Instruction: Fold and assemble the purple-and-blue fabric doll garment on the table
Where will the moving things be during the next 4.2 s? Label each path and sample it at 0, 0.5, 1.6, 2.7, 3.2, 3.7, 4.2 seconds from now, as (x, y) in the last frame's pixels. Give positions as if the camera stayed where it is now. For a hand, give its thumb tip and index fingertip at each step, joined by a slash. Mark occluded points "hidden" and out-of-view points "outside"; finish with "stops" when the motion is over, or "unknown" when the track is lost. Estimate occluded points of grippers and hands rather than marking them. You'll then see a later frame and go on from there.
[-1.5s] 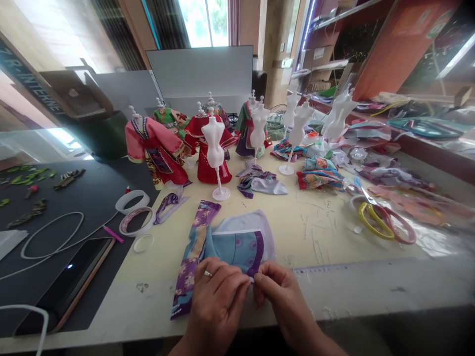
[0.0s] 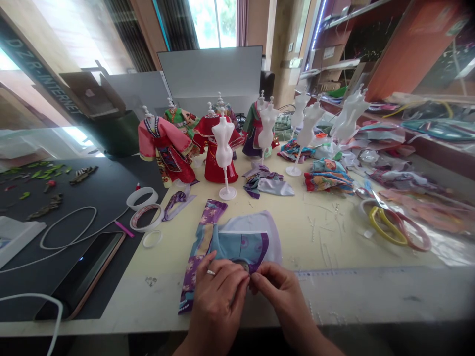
left hand: (243, 275)/(251, 275) (243, 276)/(250, 278) (242, 276)/(249, 280) (247, 269)/(250, 280) (244, 270)/(247, 277) (246, 268)/(250, 279) (248, 265)/(250, 277)
right hand: (251, 274)/(254, 287) (251, 277)/(250, 285) (251, 278)/(251, 286) (252, 272)/(257, 282) (252, 271)/(256, 280) (255, 271)/(259, 280) (256, 270)/(261, 280)

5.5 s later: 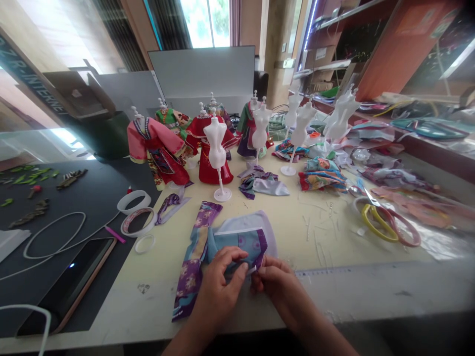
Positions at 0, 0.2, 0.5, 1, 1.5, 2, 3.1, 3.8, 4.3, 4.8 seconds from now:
purple-and-blue fabric doll garment: (225, 246) (225, 248) (225, 248) (226, 247) (226, 248) (224, 252) (235, 246) (247, 257) (248, 250) (247, 249)
left hand: (245, 263)/(248, 259) (250, 268)/(252, 257) (252, 268)/(253, 264) (251, 263)/(253, 268) (251, 264)/(251, 269) (258, 258)/(266, 238) (262, 213)/(259, 216) (252, 229)/(252, 238) (252, 230)/(251, 234) (251, 229)/(250, 234)
right hand: (258, 272)/(260, 277) (261, 268)/(264, 271) (263, 262)/(265, 268) (260, 255)/(265, 273) (264, 254)/(265, 277) (266, 258)/(264, 268) (257, 231)/(256, 237) (253, 233)/(258, 245) (256, 227)/(259, 239) (255, 228)/(251, 235)

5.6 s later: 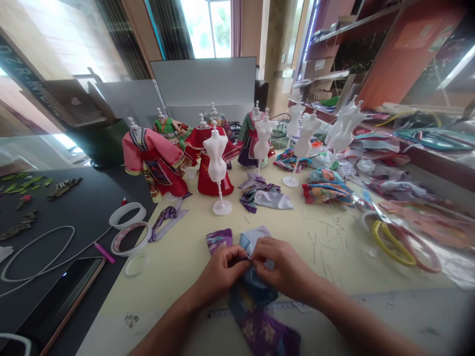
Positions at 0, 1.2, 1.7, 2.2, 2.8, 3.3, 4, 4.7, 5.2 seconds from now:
left hand: (253, 263)/(249, 266) (249, 266)/(248, 265) (247, 262)/(245, 263) (250, 261)/(246, 265) (250, 263)/(247, 265) (249, 262)/(246, 264) (250, 257)/(245, 264) (246, 250)/(245, 256) (249, 257)/(246, 260)
right hand: (259, 261)/(258, 269) (255, 266)/(257, 271) (256, 261)/(256, 268) (255, 262)/(252, 267) (256, 261)/(255, 268) (252, 258)/(255, 266) (253, 258)/(254, 266) (255, 248)/(254, 264) (250, 260)/(252, 268)

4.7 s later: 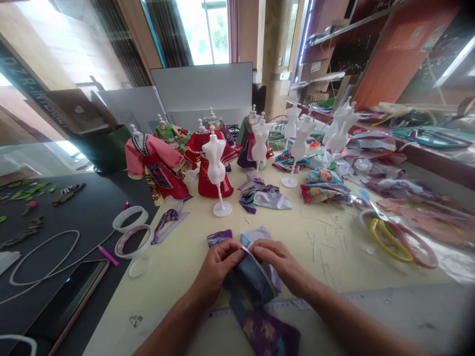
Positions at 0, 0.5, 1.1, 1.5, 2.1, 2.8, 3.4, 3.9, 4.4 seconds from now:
left hand: (245, 249)/(245, 255) (248, 256)/(246, 259) (250, 257)/(247, 258) (243, 255)/(248, 258) (248, 259)/(250, 265) (245, 257)/(248, 267) (247, 259)/(249, 268) (247, 256)/(247, 263) (249, 257)/(250, 264)
right hand: (253, 247)/(253, 263) (249, 259)/(251, 266) (252, 260)/(249, 266) (255, 260)/(254, 267) (254, 260)/(255, 269) (254, 260)/(255, 268) (255, 262)/(256, 269) (253, 256)/(254, 260) (256, 261)/(252, 267)

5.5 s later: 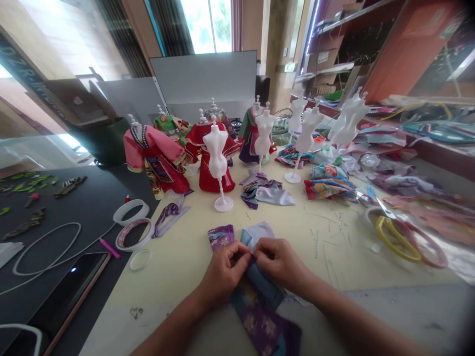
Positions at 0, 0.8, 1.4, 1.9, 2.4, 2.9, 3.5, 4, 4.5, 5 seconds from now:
right hand: (261, 256)/(261, 265) (258, 255)/(256, 264) (254, 255)/(255, 265) (258, 257)/(258, 264) (258, 257)/(257, 262) (255, 255)/(253, 260) (255, 255)/(253, 260) (256, 255)/(255, 258) (255, 252)/(255, 258) (257, 258)/(254, 263)

